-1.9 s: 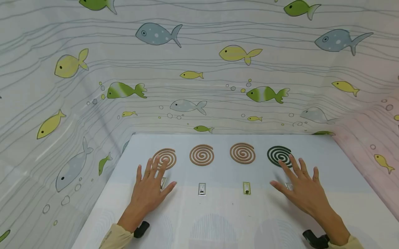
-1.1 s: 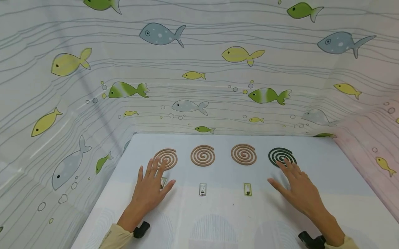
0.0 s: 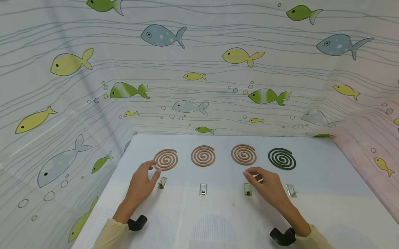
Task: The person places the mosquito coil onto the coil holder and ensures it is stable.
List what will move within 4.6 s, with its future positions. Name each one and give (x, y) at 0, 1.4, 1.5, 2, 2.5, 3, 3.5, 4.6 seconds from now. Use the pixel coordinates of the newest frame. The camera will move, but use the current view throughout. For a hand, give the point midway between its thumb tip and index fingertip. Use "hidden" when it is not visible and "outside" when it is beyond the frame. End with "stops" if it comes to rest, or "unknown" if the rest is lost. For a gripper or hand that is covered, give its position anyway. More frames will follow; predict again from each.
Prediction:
left hand: (154, 167) (145, 163) (144, 163) (142, 162) (142, 160) (145, 159) (145, 158) (149, 160)
right hand: (241, 174) (199, 181) (197, 182) (183, 180) (173, 177) (166, 175) (164, 171) (169, 161)

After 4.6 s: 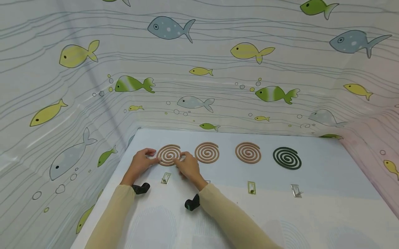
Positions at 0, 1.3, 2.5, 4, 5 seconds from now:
right hand: (173, 157) (176, 158) (172, 154) (169, 156) (165, 160)

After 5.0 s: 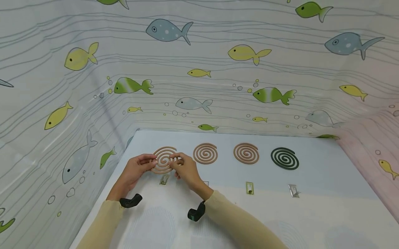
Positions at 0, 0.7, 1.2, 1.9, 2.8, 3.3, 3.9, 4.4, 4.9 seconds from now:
brown mosquito coil: (164, 160) (163, 163) (163, 166) (162, 169) (161, 175) (161, 177) stops
left hand: (152, 160) (151, 163) (151, 165) (151, 168) (151, 172) (152, 176) stops
right hand: (164, 161) (163, 164) (164, 167) (163, 172) (161, 177) (162, 181) stops

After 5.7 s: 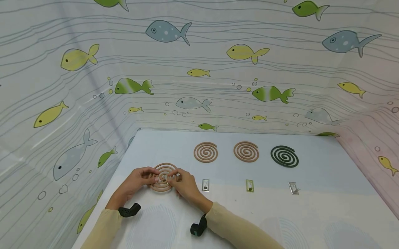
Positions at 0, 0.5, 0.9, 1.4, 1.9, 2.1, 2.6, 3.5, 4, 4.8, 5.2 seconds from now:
left hand: (154, 178) (152, 177) (148, 176) (148, 172) (153, 168) (157, 166) (165, 162) (175, 158) (180, 155) (185, 152) (188, 151)
right hand: (164, 179) (164, 178) (167, 177) (170, 171) (174, 167) (178, 165) (186, 163) (199, 156) (203, 155) (207, 154) (208, 153)

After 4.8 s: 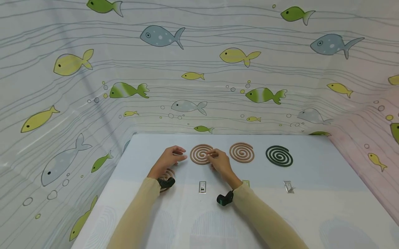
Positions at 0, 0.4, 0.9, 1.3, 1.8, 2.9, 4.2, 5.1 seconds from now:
left hand: (182, 155) (185, 153) (188, 155) (190, 156) (190, 156) (188, 151) (189, 154) (190, 159)

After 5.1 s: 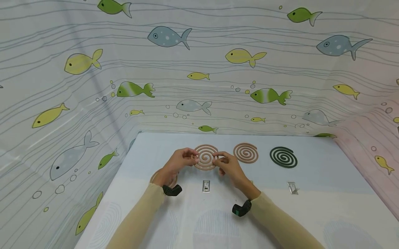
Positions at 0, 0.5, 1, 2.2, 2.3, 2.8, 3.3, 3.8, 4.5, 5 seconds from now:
brown mosquito coil: (206, 157) (206, 161) (206, 165) (207, 172) (207, 173) (207, 176) (208, 179) (208, 181) stops
left hand: (195, 158) (194, 162) (195, 165) (199, 174) (199, 175) (199, 178) (199, 181) (199, 183) stops
right hand: (209, 159) (208, 164) (208, 167) (207, 174) (208, 175) (207, 178) (207, 182) (208, 183) stops

